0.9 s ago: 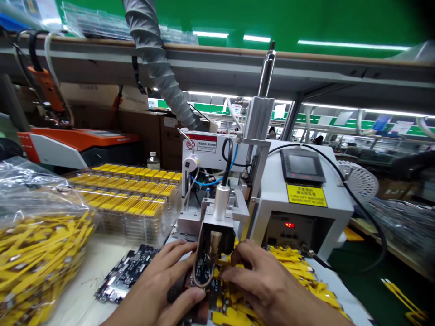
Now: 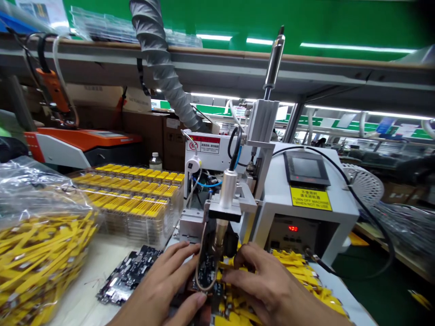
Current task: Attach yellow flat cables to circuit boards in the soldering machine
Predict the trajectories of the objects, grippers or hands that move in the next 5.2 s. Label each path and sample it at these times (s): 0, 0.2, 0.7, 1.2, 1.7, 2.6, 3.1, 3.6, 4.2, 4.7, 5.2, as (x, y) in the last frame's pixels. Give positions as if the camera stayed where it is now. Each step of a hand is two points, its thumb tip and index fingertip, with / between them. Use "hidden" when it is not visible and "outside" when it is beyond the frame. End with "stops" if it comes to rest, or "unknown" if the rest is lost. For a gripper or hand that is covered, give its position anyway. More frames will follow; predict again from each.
left hand: (196, 290)/(208, 258) (195, 290)/(211, 271) (197, 294)/(218, 270) (200, 285)/(215, 274) (197, 285)/(214, 281) (199, 288)/(209, 264) (195, 291)/(209, 266) (197, 290)/(209, 265) (202, 288)/(219, 278) (199, 286)/(217, 276) (199, 288)/(209, 269)

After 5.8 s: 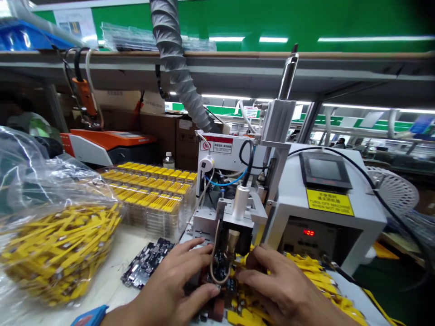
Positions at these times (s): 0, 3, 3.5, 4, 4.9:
yellow flat cable: hidden (243, 250) (239, 249) (239, 261) (238, 262)
right hand: (251, 276)/(237, 282) (254, 261)/(246, 258) (252, 271)/(243, 258) (237, 283)/(234, 276) (244, 277)/(233, 277)

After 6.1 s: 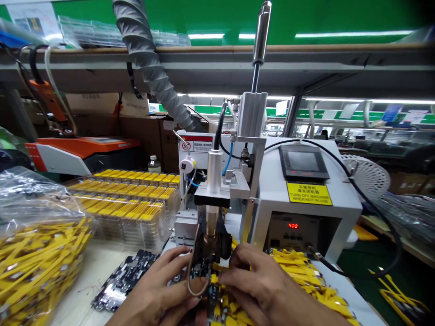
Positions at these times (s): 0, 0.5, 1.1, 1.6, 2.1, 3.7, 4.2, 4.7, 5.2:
black circuit board panel: (124, 280) (124, 280) (124, 280) (124, 280) (124, 280) (124, 280) (133, 278) (153, 272) (188, 277)
left hand: (196, 289)/(216, 286) (193, 297)/(205, 267) (194, 295)/(206, 264) (191, 297)/(207, 267) (190, 298)/(202, 261) (145, 283)/(156, 254) (118, 289)/(151, 253) (152, 283)/(167, 242) (190, 289)/(197, 235)

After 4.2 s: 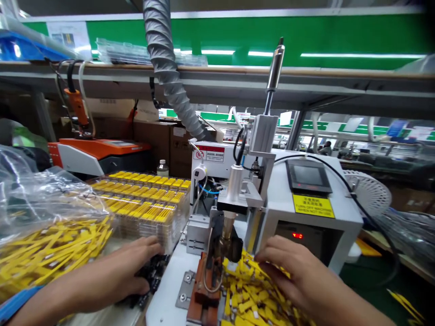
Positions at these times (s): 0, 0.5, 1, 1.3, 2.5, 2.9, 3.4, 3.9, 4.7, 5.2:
black circuit board panel: (148, 274) (168, 270) (202, 276) (206, 276) (214, 293) (214, 293) (215, 288) stops
left hand: (136, 283)/(164, 253) (166, 280)/(181, 243) (202, 289)/(208, 238) (206, 297)/(209, 239) (210, 314)/(217, 277) (209, 314)/(217, 275) (205, 293)/(219, 269) (204, 287)/(218, 272) (206, 291)/(222, 278) (204, 290)/(219, 281)
right hand: (265, 266)/(257, 275) (291, 265)/(285, 276) (289, 273)/(286, 286) (284, 271)/(276, 279) (240, 276)/(230, 281) (240, 286)/(227, 288) (241, 282)/(226, 283) (240, 288)/(226, 288) (242, 287)/(226, 285) (243, 287)/(227, 282)

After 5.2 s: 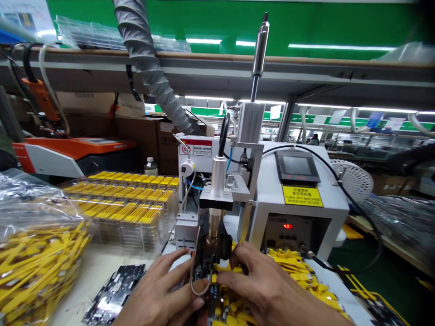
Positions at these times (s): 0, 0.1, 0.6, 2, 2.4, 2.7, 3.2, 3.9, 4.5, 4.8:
yellow flat cable: (222, 268) (222, 268) (222, 268) (223, 270) (224, 271) (224, 270) (223, 269) (226, 279) (224, 280) (224, 295)
yellow flat cable: hidden hidden hidden hidden hidden hidden hidden hidden (231, 290) (223, 269)
left hand: (193, 292)/(209, 281) (194, 294)/(210, 282) (191, 296)/(213, 279) (196, 294)/(206, 260) (196, 296)/(207, 261) (193, 297)/(206, 260) (193, 297)/(202, 259) (192, 296)/(204, 261) (192, 297)/(203, 263) (195, 309)/(204, 274)
right hand: (234, 284)/(216, 282) (234, 286)/(216, 283) (236, 283)/(216, 281) (228, 287)/(217, 284) (234, 283)/(221, 286) (233, 283)/(219, 285) (234, 282)/(217, 284) (241, 294)/(242, 301) (241, 287)/(231, 296) (231, 275)/(216, 281)

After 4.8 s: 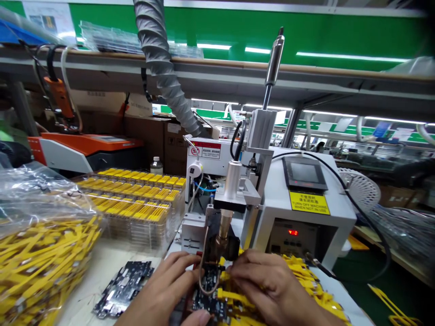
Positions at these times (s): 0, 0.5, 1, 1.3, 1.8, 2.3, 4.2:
black circuit board panel: (124, 288) (124, 288) (124, 288) (124, 288) (124, 288) (124, 288) (146, 273)
left hand: (202, 307)/(211, 274) (200, 306)/(211, 273) (201, 311)/(212, 276) (204, 308)/(212, 275) (201, 310)/(212, 277) (203, 312)/(211, 277) (132, 288)/(158, 251)
right hand: (237, 277)/(222, 282) (237, 284)/(221, 286) (240, 285)/(221, 286) (240, 284)/(222, 286) (242, 285)/(224, 287) (239, 284)/(224, 287) (258, 286)/(252, 291)

